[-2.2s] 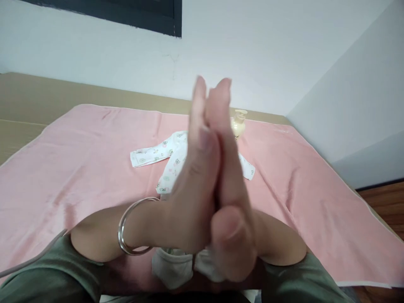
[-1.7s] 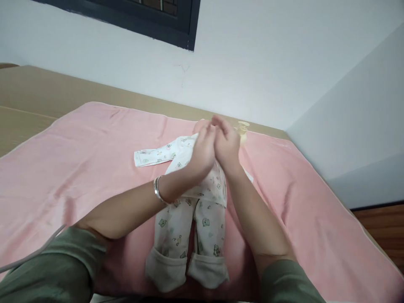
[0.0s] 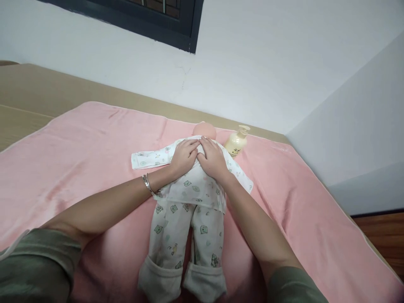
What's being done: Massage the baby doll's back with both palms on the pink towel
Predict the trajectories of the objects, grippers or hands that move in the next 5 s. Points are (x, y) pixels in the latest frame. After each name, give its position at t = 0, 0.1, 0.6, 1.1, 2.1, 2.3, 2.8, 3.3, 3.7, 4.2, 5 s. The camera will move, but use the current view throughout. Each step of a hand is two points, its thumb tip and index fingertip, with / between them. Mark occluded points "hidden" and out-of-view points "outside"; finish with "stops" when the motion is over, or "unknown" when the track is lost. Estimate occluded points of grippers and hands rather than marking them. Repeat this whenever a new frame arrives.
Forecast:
right hand: (199, 152)/(197, 138) (200, 152)/(198, 139) (199, 153)/(196, 144) (198, 153)/(199, 139) (195, 159)/(193, 147) (202, 149)/(205, 137) (198, 152)/(196, 140) (198, 155)/(197, 143) (194, 161)/(193, 147) (201, 154)/(202, 143) (198, 159)/(199, 145)

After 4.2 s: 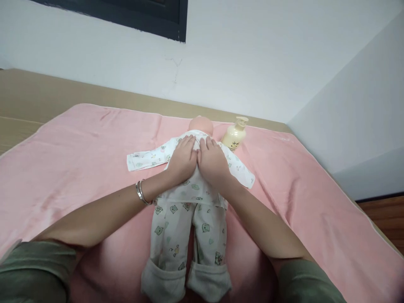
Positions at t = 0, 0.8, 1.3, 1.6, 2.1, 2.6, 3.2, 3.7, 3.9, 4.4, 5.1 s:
left hand: (193, 148)/(196, 137) (191, 143)/(194, 137) (191, 143)/(193, 138) (196, 156)/(200, 144) (193, 152)/(197, 142) (191, 144)/(196, 136) (194, 148)/(196, 138) (192, 143)/(194, 137) (196, 152)/(199, 142) (195, 150)/(196, 140) (198, 150)/(199, 150)
right hand: (198, 150)/(200, 139) (196, 155)/(196, 141) (196, 152)/(203, 139) (204, 144)/(208, 135) (202, 147)/(203, 137) (195, 158)/(193, 143) (200, 147)/(200, 134) (194, 159)/(194, 143) (201, 147)/(199, 135) (201, 148)/(202, 138) (202, 145)/(205, 136)

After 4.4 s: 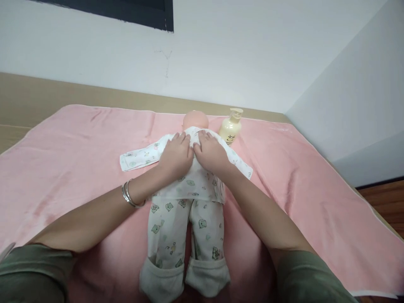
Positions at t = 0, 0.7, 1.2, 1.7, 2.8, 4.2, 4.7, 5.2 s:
left hand: (189, 147)/(190, 136) (192, 146)/(194, 146) (188, 140)/(191, 134) (188, 140)/(189, 133) (187, 142)/(190, 145) (186, 141)/(191, 136) (184, 139)/(188, 134) (185, 140)/(190, 139)
right hand: (196, 144)/(197, 133) (197, 141)/(200, 132) (195, 144)/(195, 137) (196, 142)/(198, 130) (195, 146)/(194, 142) (193, 147)/(192, 138) (191, 150)/(190, 144) (192, 150)/(188, 148)

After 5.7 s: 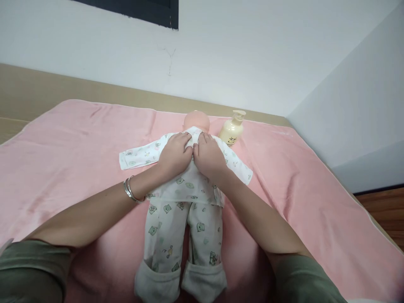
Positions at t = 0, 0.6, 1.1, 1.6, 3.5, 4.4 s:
left hand: (189, 145)/(194, 140) (190, 144)/(193, 138) (189, 144)/(192, 134) (188, 145)/(189, 135) (211, 112)/(217, 118) (171, 82)/(195, 89)
right hand: (196, 145)/(196, 138) (197, 140)/(200, 131) (200, 144)/(198, 147) (200, 138)/(194, 125) (227, 134)/(210, 135) (231, 115)/(229, 110)

